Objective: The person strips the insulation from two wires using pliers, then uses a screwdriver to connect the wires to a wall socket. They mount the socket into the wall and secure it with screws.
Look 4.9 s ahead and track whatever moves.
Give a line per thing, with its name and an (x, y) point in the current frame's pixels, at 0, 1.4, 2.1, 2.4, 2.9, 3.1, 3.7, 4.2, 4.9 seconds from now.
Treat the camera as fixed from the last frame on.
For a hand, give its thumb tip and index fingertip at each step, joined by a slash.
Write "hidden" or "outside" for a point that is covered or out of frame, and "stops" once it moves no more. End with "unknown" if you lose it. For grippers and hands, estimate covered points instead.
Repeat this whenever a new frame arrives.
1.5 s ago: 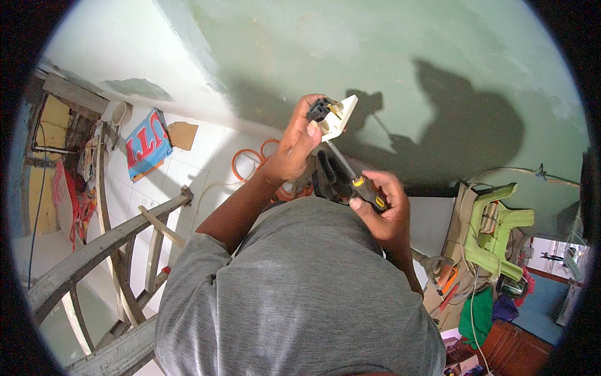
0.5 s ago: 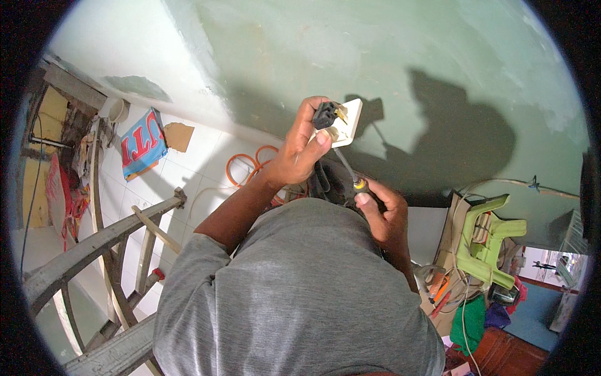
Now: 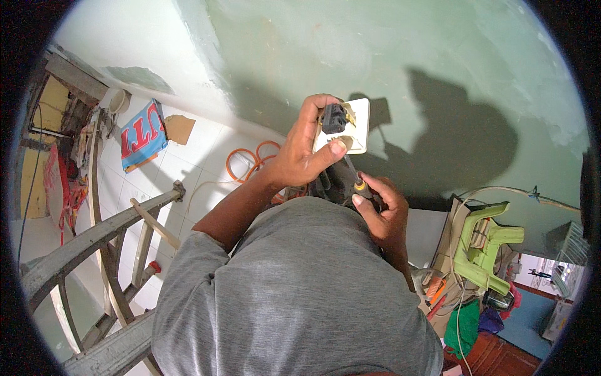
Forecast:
cream wall socket with black terminal block: (342, 125) (361, 150) (352, 133) (329, 120) (321, 115) (321, 116) (319, 114) (323, 115) (328, 120)
black and yellow screwdriver: (360, 184) (400, 182) (388, 179) (375, 179) (353, 175) (352, 172) (348, 173) (352, 170) (358, 176)
left hand: (346, 146)/(335, 102) (368, 182)/(365, 128) (353, 155)/(344, 116) (306, 115)/(336, 107) (282, 101)/(333, 100) (284, 101)/(330, 100) (306, 118)/(320, 97) (312, 124)/(318, 98) (316, 136)/(322, 103)
right hand: (356, 199)/(363, 179) (381, 169)/(376, 163) (382, 185)/(380, 165) (373, 196)/(380, 165) (361, 201)/(362, 166) (360, 199)/(362, 164) (366, 184)/(352, 177) (365, 178)/(354, 170) (359, 189)/(364, 166)

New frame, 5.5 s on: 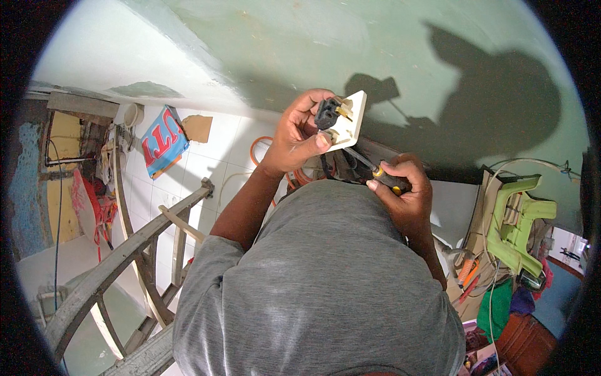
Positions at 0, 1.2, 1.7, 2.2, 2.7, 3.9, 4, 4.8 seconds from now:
cream wall socket with black terminal block: (341, 119) (358, 122) (368, 134) (393, 150) (381, 148) (338, 124) (336, 122) (325, 114)
black and yellow screwdriver: (377, 172) (395, 183) (410, 172) (434, 168) (430, 163) (419, 145) (422, 145) (433, 139)
left hand: (331, 140)/(333, 95) (362, 149)/(346, 105) (378, 153)/(358, 122) (368, 137)/(378, 135) (350, 117)/(373, 123) (301, 98)/(357, 106) (297, 97)/(355, 102) (284, 90)/(345, 96)
right hand: (374, 183)/(383, 164) (382, 182)/(391, 174) (379, 166)/(389, 140) (417, 151)/(411, 144) (405, 159)/(401, 140) (419, 143)/(413, 125) (423, 140)/(419, 122) (415, 163)/(423, 148)

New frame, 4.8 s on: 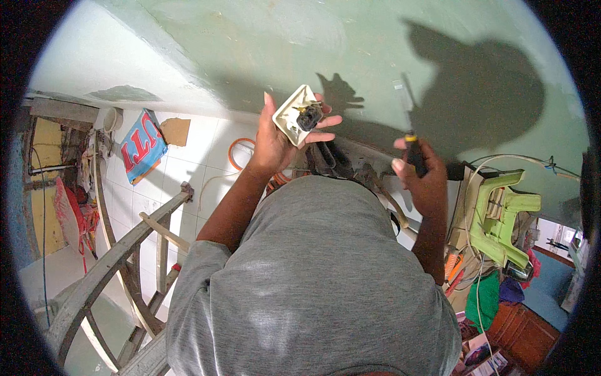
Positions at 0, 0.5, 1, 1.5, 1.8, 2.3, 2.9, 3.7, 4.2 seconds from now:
cream wall socket with black terminal block: (300, 116) (323, 128) (328, 128) (306, 115) (300, 118) (293, 123) (294, 112) (280, 111) (276, 105)
black and yellow screwdriver: (411, 138) (367, 124) (367, 125) (364, 144) (348, 159) (345, 168) (343, 165) (338, 159) (333, 145)
left hand: (258, 93)/(321, 97) (324, 137)/(308, 97) (322, 140)/(329, 109) (317, 134)/(299, 94) (314, 140)/(293, 94) (313, 150)/(285, 101) (273, 106)/(282, 79) (266, 103)/(285, 69) (269, 95)/(281, 66)
right hand: (393, 163)/(401, 148) (334, 150)/(347, 126) (344, 139)/(349, 122) (372, 175)/(374, 150) (364, 188)/(362, 156) (361, 195)/(349, 173) (364, 185)/(341, 171) (357, 171)/(334, 163) (344, 170)/(343, 146)

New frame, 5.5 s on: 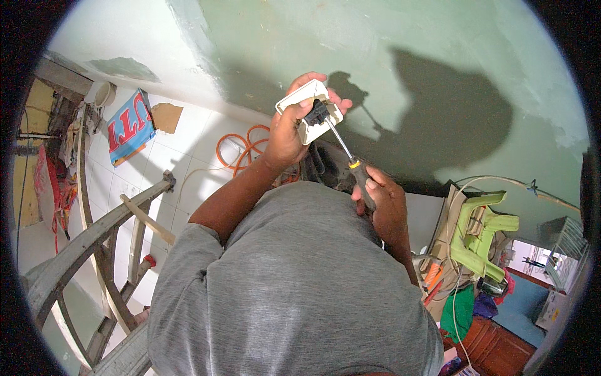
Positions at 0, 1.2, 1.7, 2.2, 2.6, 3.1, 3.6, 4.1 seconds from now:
black and yellow screwdriver: (355, 164) (355, 161) (357, 154) (358, 153) (347, 154) (339, 161) (339, 154) (342, 156)
left hand: (308, 98)/(324, 76) (286, 93)/(324, 95) (286, 93)/(323, 99) (283, 92)/(318, 98) (285, 91)/(320, 97) (291, 89)/(311, 80) (289, 90)/(307, 80) (293, 92)/(311, 82)
right hand: (362, 187)/(358, 168) (358, 188)/(365, 164) (366, 180)/(367, 155) (366, 180)/(370, 155) (355, 178)/(361, 154) (357, 172)/(342, 167) (345, 176)/(349, 151) (345, 179)/(354, 151)

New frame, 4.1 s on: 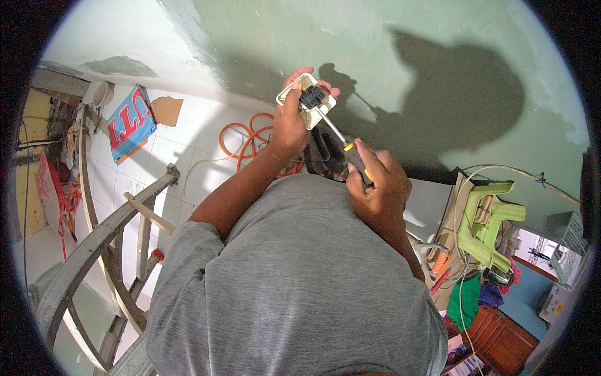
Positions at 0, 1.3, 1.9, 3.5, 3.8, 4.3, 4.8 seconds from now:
cream wall socket with black terminal block: (308, 100) (320, 114) (336, 125) (372, 127) (401, 102) (473, 67) (529, 94)
black and yellow screwdriver: (348, 147) (365, 167) (379, 184) hidden hidden (447, 286) (447, 286)
left hand: (295, 80)/(313, 70) (311, 96)/(327, 86) (330, 103)/(346, 99) (365, 94)/(385, 112) (387, 64)/(414, 89) (460, 7)/(493, 60) (519, 33)/(532, 52)
right hand: (352, 170)/(360, 141) (360, 183)/(372, 159) (367, 193)/(376, 170) (433, 275)/(437, 274) (437, 275)/(441, 275) (516, 206)/(524, 198) (501, 127)/(540, 107)

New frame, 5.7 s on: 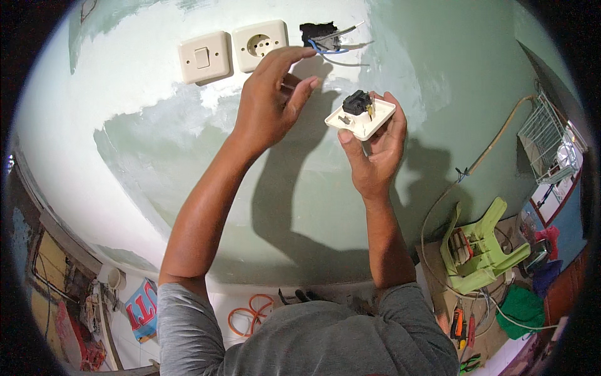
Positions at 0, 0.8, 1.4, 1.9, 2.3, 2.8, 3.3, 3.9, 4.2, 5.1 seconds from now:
cream wall socket with black terminal block: (360, 115) (367, 90) (372, 87) (367, 87) (368, 85) (369, 86) (364, 93) (363, 94) (362, 94) (351, 91)
blue wire: (325, 52) (337, 53) (340, 66) (334, 76) (336, 76) (338, 75) (338, 74) (337, 75) (338, 76) hidden
left hand: (317, 83)/(311, 54) (321, 68)/(333, 51) (328, 72)/(337, 62) (318, 80)/(333, 71) (321, 80)/(335, 71) (323, 79)/(337, 70) (323, 79)/(336, 70) (323, 78)/(336, 70) (322, 79)/(337, 71) (328, 76)/(333, 69)
right hand: (340, 133)/(389, 96) (343, 109)/(389, 70) (350, 106)/(393, 63) (347, 108)/(391, 59) (349, 106)/(391, 56) (350, 107)/(392, 54) (347, 115)/(384, 60) (347, 116)/(383, 58) (349, 116)/(380, 57) (336, 116)/(370, 54)

